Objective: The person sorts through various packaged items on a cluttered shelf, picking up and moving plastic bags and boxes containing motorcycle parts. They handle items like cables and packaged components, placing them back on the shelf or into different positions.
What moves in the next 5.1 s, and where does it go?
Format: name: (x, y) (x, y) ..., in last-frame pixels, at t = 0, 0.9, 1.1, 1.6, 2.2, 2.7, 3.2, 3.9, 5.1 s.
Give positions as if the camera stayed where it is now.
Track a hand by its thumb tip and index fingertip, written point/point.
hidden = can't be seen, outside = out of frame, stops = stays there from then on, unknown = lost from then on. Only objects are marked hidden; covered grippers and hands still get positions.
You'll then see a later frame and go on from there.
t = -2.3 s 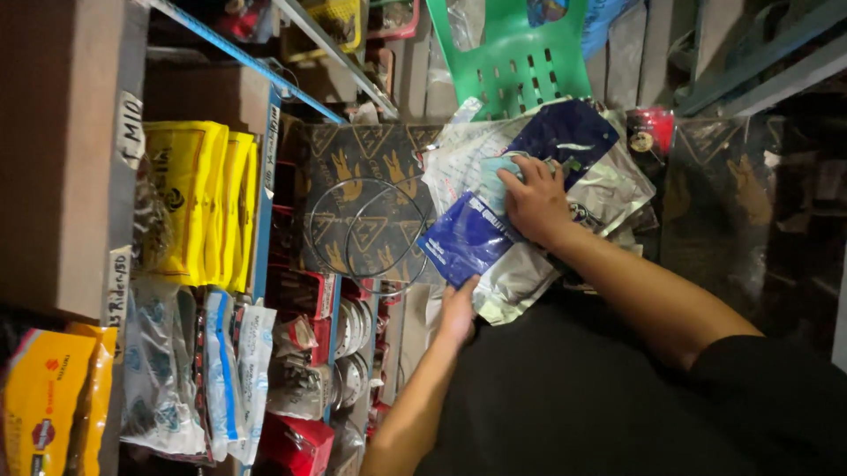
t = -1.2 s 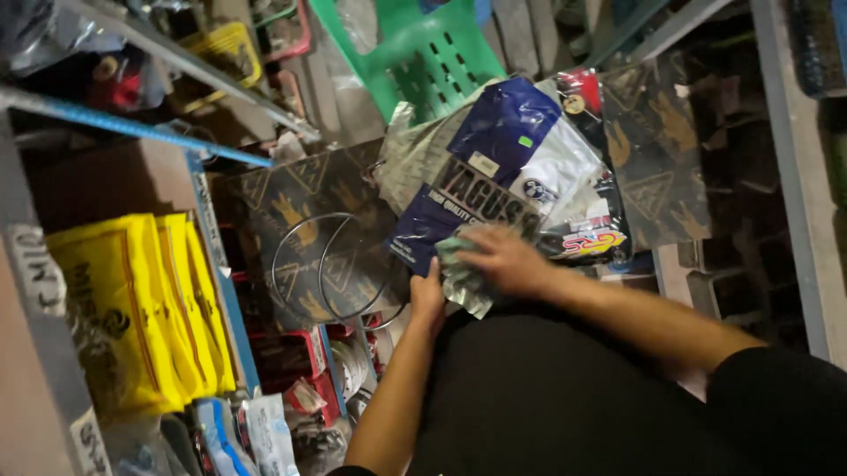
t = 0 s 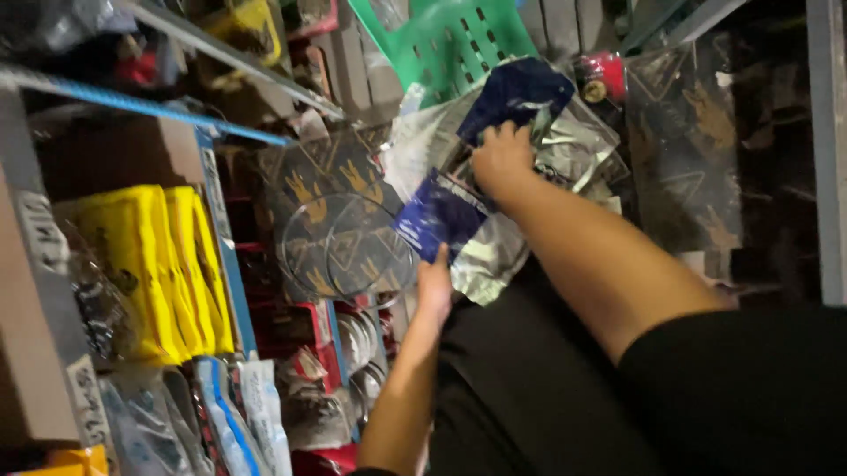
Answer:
blue and silver Yaguso cable package: (503, 182) (518, 172) (504, 173) (552, 204) (523, 200) (533, 191) (519, 161) (510, 170) (530, 192)
light blue cleaning rag: (479, 143) (536, 130) (540, 140) (550, 172) (525, 194) (503, 213) (450, 185) (498, 159) (527, 230)
left hand: (447, 244)/(447, 257) (457, 240)/(457, 251) (453, 247)/(451, 252) (516, 267)/(502, 217) (518, 259)/(492, 213) (500, 256)/(479, 210) (485, 238)/(471, 214) (489, 241)/(461, 210) (476, 203)/(451, 168)
right hand: (478, 165)/(487, 157) (489, 159)/(496, 152) (477, 172)/(485, 158) (532, 202)/(533, 197) (520, 174)/(523, 178) (509, 221)/(496, 202) (462, 191)/(445, 178) (497, 180)/(491, 173) (529, 236)/(521, 226)

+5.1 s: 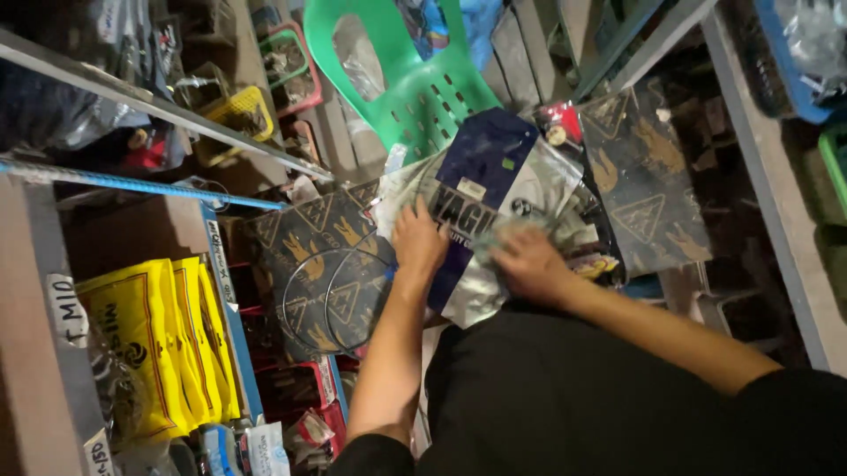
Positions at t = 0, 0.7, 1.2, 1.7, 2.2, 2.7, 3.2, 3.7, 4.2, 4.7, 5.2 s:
blue and silver Yaguso cable package: (492, 212) (491, 208) (323, 300) outside outside outside outside hidden hidden hidden hidden
light blue cleaning rag: (495, 246) (570, 276) (488, 267) outside outside outside outside (481, 226) (464, 244) (410, 230) (443, 204)
clear YSK cable bag with red lettering: hidden hidden (380, 372) (380, 372) (380, 372) (380, 372) (380, 372) (474, 191) (481, 187) (480, 188) (466, 204)
left hand: (449, 228)/(422, 198) (442, 256)/(439, 239) (343, 410)/(318, 390) outside outside outside outside (436, 243)/(406, 239) (438, 240)/(438, 237) (448, 261)/(445, 241) (419, 248)/(425, 241)
right hand: (497, 252)/(489, 243) (537, 248)/(537, 237) (440, 262)/(426, 254) outside outside outside outside (486, 224)/(481, 203) (463, 250)/(455, 227) (420, 232)/(411, 221) (449, 203)/(447, 191)

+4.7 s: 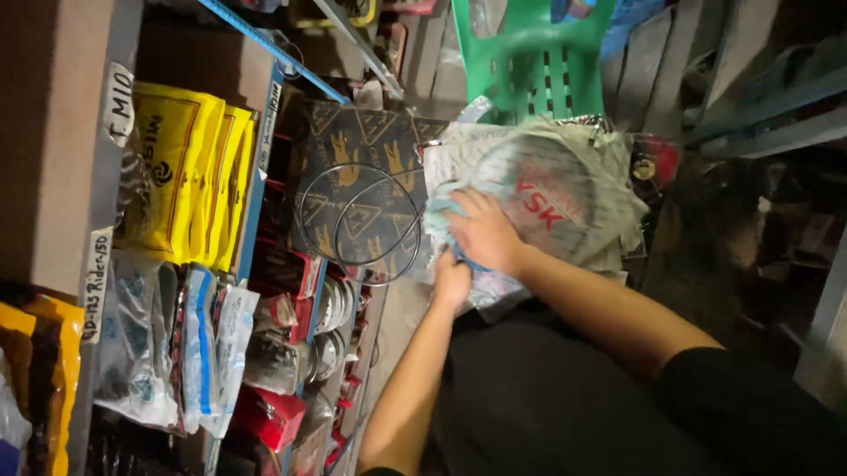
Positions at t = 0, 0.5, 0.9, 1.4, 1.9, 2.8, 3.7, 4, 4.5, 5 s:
light blue cleaning rag: (445, 222) (486, 209) (552, 194) (555, 237) (702, 193) (546, 158) (457, 230) (500, 192) (476, 238) (495, 227)
clear YSK cable bag with red lettering: (529, 212) (509, 220) (493, 203) (506, 205) (539, 228) (529, 234) (550, 236) (544, 232) stops
left hand: (467, 267)/(472, 246) (445, 243)/(453, 237) (434, 228)/(453, 223) (461, 254)/(469, 253) (459, 278)/(447, 263) (464, 245)/(468, 246) (467, 262)/(460, 249) stops
right hand: (453, 228)/(449, 214) (493, 211)/(496, 200) (553, 210)/(554, 197) (568, 242)/(562, 228) (693, 228)/(707, 198) (536, 182)/(531, 172) (482, 252)/(476, 239) (496, 226)/(505, 208) (475, 257)/(467, 241) (493, 218)/(488, 198)

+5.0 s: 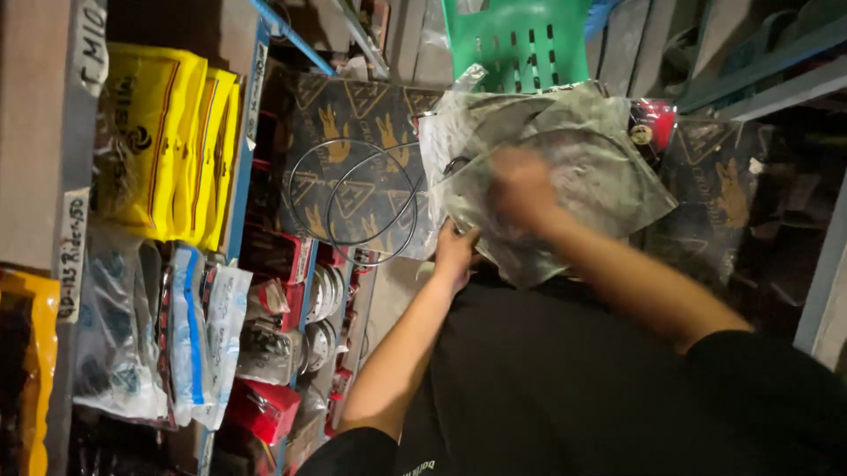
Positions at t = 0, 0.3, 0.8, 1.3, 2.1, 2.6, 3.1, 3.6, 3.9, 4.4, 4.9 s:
light blue cleaning rag: (503, 196) (516, 174) (458, 195) (515, 168) (469, 189) (522, 156) (622, 126) (576, 220) (572, 185) (581, 124) (543, 137)
clear YSK cable bag with red lettering: (556, 196) (549, 195) (550, 196) (545, 202) (551, 184) (541, 194) (523, 195) (532, 196) (536, 202) (529, 198) (528, 197)
left hand: (475, 231)/(467, 218) (474, 232)/(466, 221) (473, 240)/(468, 228) (478, 233)/(469, 226) (476, 232)/(471, 224) (467, 232)/(463, 223) (458, 226)/(449, 217) (459, 230)/(446, 219) (464, 228)/(450, 216) (465, 231)/(453, 218) (466, 235)/(458, 225)
right hand: (501, 187)/(495, 166) (510, 174)/(505, 161) (470, 221)/(457, 206) (518, 173)/(517, 161) (485, 218)/(473, 201) (522, 160)/(520, 137) (601, 178)/(599, 150) (563, 214)/(559, 199) (560, 197)/(559, 185) (545, 140)/(544, 130) (523, 156)/(519, 140)

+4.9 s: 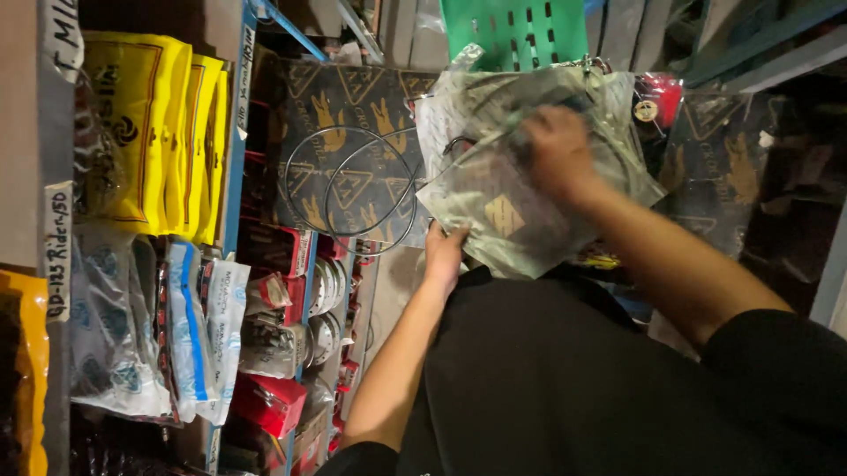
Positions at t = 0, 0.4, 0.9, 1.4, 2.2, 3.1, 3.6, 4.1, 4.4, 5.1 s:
light blue cleaning rag: (545, 126) (467, 180) (478, 176) (558, 104) (282, 257) (181, 381) (181, 382) (173, 360) (188, 340) (220, 346)
clear YSK cable bag with red lettering: (529, 188) (544, 171) (534, 184) (506, 198) outside stops
black GRS motorcycle cable package: hidden hidden hidden hidden hidden (71, 397) (71, 397) (124, 393) (154, 360) (188, 314)
grey translucent bag with teal print: (119, 328) (119, 328) (119, 328) (119, 328) (119, 328) (127, 353) (115, 371) (119, 371) (117, 368) (114, 360)
left hand: (466, 226)/(457, 216) (467, 226)/(460, 213) (467, 222)/(458, 211) (470, 219)/(458, 212) (272, 304)/(269, 298) (124, 425)/(137, 426) (135, 419)/(98, 428) (117, 436)/(98, 451) (118, 428)/(105, 438) (122, 430)/(91, 446)
right hand: (525, 145)/(521, 129) (477, 206)/(469, 195) (488, 189)/(478, 176) (544, 153)/(535, 121) (286, 264)/(283, 248) (169, 383)/(129, 381) (160, 388)/(103, 372) (130, 349)/(153, 345) (153, 330)/(160, 310) (185, 341)/(190, 331)

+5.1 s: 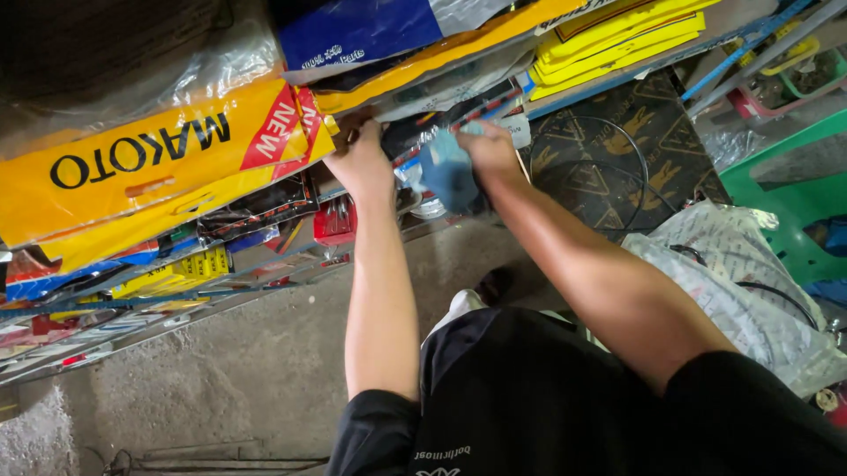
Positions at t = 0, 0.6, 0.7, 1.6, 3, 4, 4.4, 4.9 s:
light blue cleaning rag: (447, 169) (468, 233) (471, 227) (646, 299) (695, 387) (709, 424) (790, 441) (715, 355)
clear YSK cable bag with red lettering: (688, 304) (688, 304) (688, 304) outside outside (820, 452) (841, 443) (758, 392)
white printed bag with black cable: (748, 280) (748, 280) (748, 280) (748, 280) (724, 312) (725, 332) (758, 346) (748, 366)
black GRS motorcycle cable package: (457, 122) (459, 142) (459, 140) (481, 151) stops
grey translucent bag with teal print: (437, 90) (444, 85) (450, 85) (608, 103) stops
left hand: (379, 128)/(363, 109) (370, 117)/(339, 96) (374, 127)/(348, 111) (639, 282)/(663, 259) (627, 292)/(616, 271) (623, 303)/(623, 287) (634, 310)/(635, 296) (612, 304)/(618, 294)
right hand: (448, 138)/(450, 134) (465, 182)/(466, 189) (465, 177)/(470, 188) (668, 276)/(673, 270) (690, 386)/(744, 401) (723, 438)/(750, 438) (779, 435)/(811, 445) (704, 365)/(739, 357)

